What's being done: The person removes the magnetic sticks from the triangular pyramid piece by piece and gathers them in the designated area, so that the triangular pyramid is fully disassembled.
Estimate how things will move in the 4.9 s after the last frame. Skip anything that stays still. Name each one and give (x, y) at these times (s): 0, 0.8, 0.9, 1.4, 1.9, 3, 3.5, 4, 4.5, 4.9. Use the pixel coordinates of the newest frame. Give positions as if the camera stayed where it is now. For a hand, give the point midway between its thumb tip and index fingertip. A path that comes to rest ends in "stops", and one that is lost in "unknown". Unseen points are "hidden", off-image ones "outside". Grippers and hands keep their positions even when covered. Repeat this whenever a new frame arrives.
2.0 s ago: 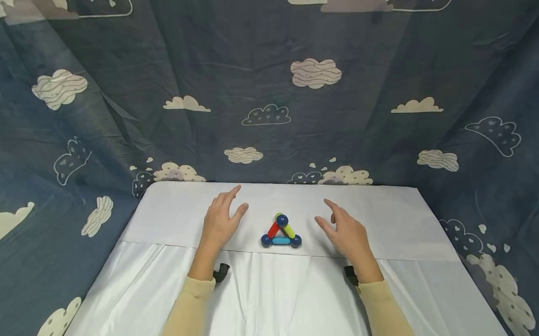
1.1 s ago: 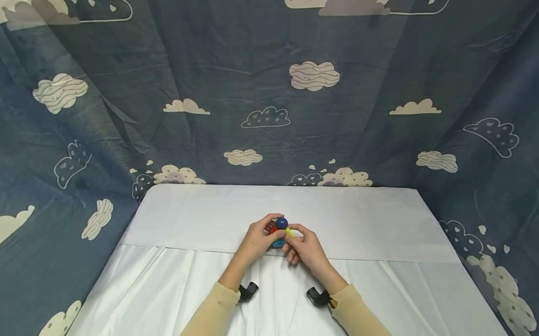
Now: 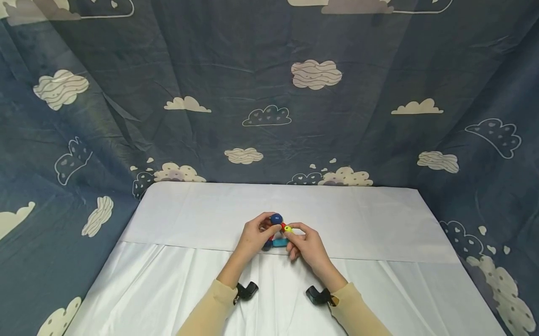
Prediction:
dark blue magnetic ball: (276, 219) (252, 217) (251, 219) (254, 225) (259, 228) (271, 240) stops
dark blue magnetic ball: (267, 245) (267, 245) (267, 244) (271, 247) (277, 250) (293, 259) (295, 261) (298, 255) (300, 253) (300, 251)
dark blue magnetic ball: hidden (295, 240) (296, 240) (300, 243) (306, 244) hidden hidden hidden hidden hidden
lime green magnetic ball: hidden (276, 219) (276, 219) (281, 222) (286, 224) (299, 231) (300, 231) (306, 227) stops
lime green magnetic stick: (288, 230) (307, 235) (309, 238) (313, 247) (321, 250) hidden (347, 261) (347, 257) (347, 254) (347, 251)
red magnetic stick: hidden (260, 230) (259, 231) (262, 236) (268, 239) (283, 249) (284, 250) (285, 249) stops
red magnetic stick: hidden (272, 231) (272, 231) (276, 234) (281, 236) (296, 248) (298, 248) (303, 243) (304, 240) (306, 236)
red magnetic stick: (283, 227) (285, 230) (285, 229) (290, 232) (295, 234) hidden hidden hidden hidden hidden
light blue magnetic stick: hidden (265, 219) (264, 219) (267, 224) (272, 226) (286, 234) (287, 234) (292, 229) stops
light blue magnetic stick: (280, 243) (281, 242) (281, 242) (286, 244) (292, 247) (307, 257) (308, 258) (312, 254) (314, 252) (318, 246)
left hand: (287, 219) (263, 215) (262, 216) (262, 222) (268, 226) (286, 241) stops
right hand: (292, 229) (316, 235) (318, 239) (324, 251) (322, 234) (295, 232) (295, 232) (302, 227) (307, 218) (305, 235)

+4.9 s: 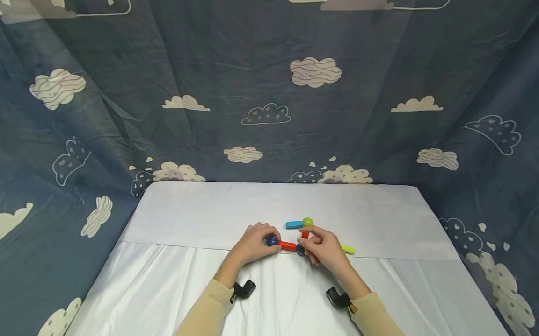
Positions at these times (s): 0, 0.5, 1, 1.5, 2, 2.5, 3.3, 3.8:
dark blue magnetic ball: (272, 242) (275, 240) (276, 241) (271, 237) (261, 225) (226, 205) (212, 202) (208, 202)
left hand: (288, 243) (291, 240) (289, 241) (284, 235) (272, 223) (236, 204) (220, 201) (217, 201)

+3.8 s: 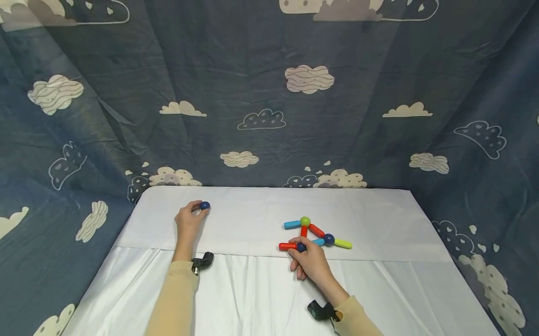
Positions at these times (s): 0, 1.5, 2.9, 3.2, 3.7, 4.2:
red magnetic stick: (287, 246) (287, 246) (284, 244) (282, 244) (263, 225) (247, 207)
light blue magnetic stick: (318, 242) (319, 241) (308, 243) stops
left hand: (214, 205) (288, 240) (288, 243) (286, 242) (266, 225) (251, 207)

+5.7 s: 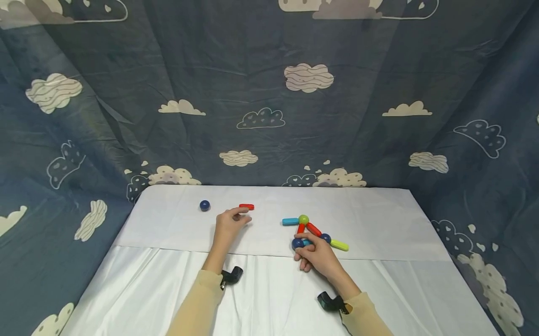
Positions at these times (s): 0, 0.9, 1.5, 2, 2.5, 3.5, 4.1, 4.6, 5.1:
dark blue magnetic ball: (297, 245) (290, 254) (293, 260) (295, 262) stops
lime green magnetic ball: (303, 219) (289, 227) (289, 231) stops
lime green magnetic stick: (339, 245) (329, 242) (331, 243) (327, 246) (331, 246) (338, 246) stops
red magnetic stick: (301, 229) (289, 238) (291, 243) (292, 247) stops
red magnetic stick: (313, 229) (301, 233) (303, 238) (303, 240) hidden hidden hidden hidden hidden
light blue magnetic stick: (291, 221) (276, 230) (276, 232) (276, 233) (277, 234) (277, 234) (258, 221) (247, 214) (246, 211)
light blue magnetic stick: (307, 243) (299, 250) (303, 254) stops
left hand: (258, 213) (280, 232) (279, 231) (280, 232) (280, 233) (280, 233) (261, 220) (251, 212) (249, 211)
right hand: (302, 241) (295, 251) (300, 258) (315, 222) (301, 229) stops

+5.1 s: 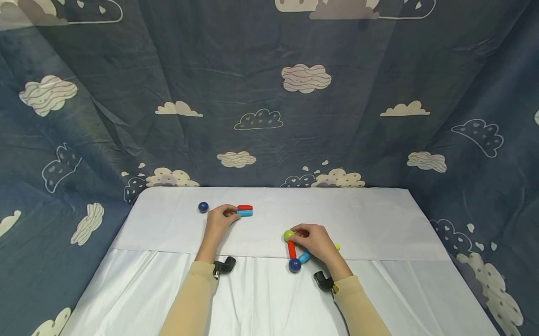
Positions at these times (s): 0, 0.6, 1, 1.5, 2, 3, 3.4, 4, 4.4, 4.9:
dark blue magnetic ball: (295, 265) (295, 265) (292, 271) (293, 272) (294, 271) (301, 260) (303, 260) (305, 254) (306, 249) (307, 250)
dark blue magnetic ball: hidden hidden hidden hidden hidden hidden (317, 240) (317, 234) (310, 226) (310, 225)
lime green magnetic ball: (289, 236) (288, 236) (283, 240) (282, 242) (280, 242) stops
lime green magnetic stick: (338, 246) (338, 246) (332, 245) hidden hidden hidden (337, 236) (329, 231) (321, 221) (321, 221)
red magnetic stick: hidden hidden hidden (295, 244) (295, 243) (302, 234) (304, 235) (302, 231) (297, 227) (297, 227)
light blue magnetic stick: (305, 258) (305, 258) (301, 261) (301, 261) (302, 259) (310, 250) (309, 252) (312, 241) (309, 235) (308, 236)
left hand: (248, 212) (259, 218) (288, 237) (290, 239) (290, 241) stops
right hand: (298, 233) (297, 234) (294, 237) (298, 244) (298, 244) (310, 228) (313, 238) (301, 253) (303, 249) (304, 249)

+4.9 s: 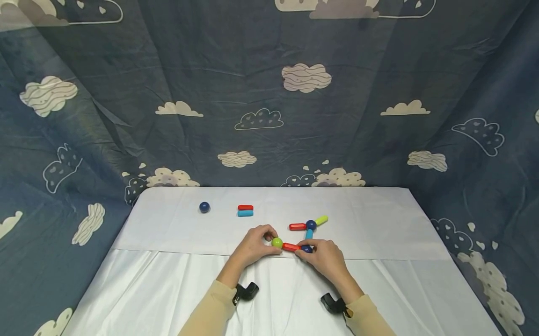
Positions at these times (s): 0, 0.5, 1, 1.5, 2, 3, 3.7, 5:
dark blue magnetic ball: (311, 225) (314, 225) (314, 225) (314, 225) (314, 225) (314, 225) (314, 225) (325, 235)
lime green magnetic ball: (277, 243) (275, 240) (272, 234) (229, 210) (193, 205) (194, 206) stops
lime green magnetic stick: (322, 220) (325, 220) (326, 221) (326, 221) (326, 221) (326, 221) (326, 221) (340, 240)
red magnetic stick: (297, 227) (301, 226) (301, 226) (301, 226) (301, 226) (301, 226) (301, 226) (313, 228)
left hand: (288, 243) (286, 240) (282, 234) (239, 209) (202, 204) (201, 206) (252, 220) (291, 243)

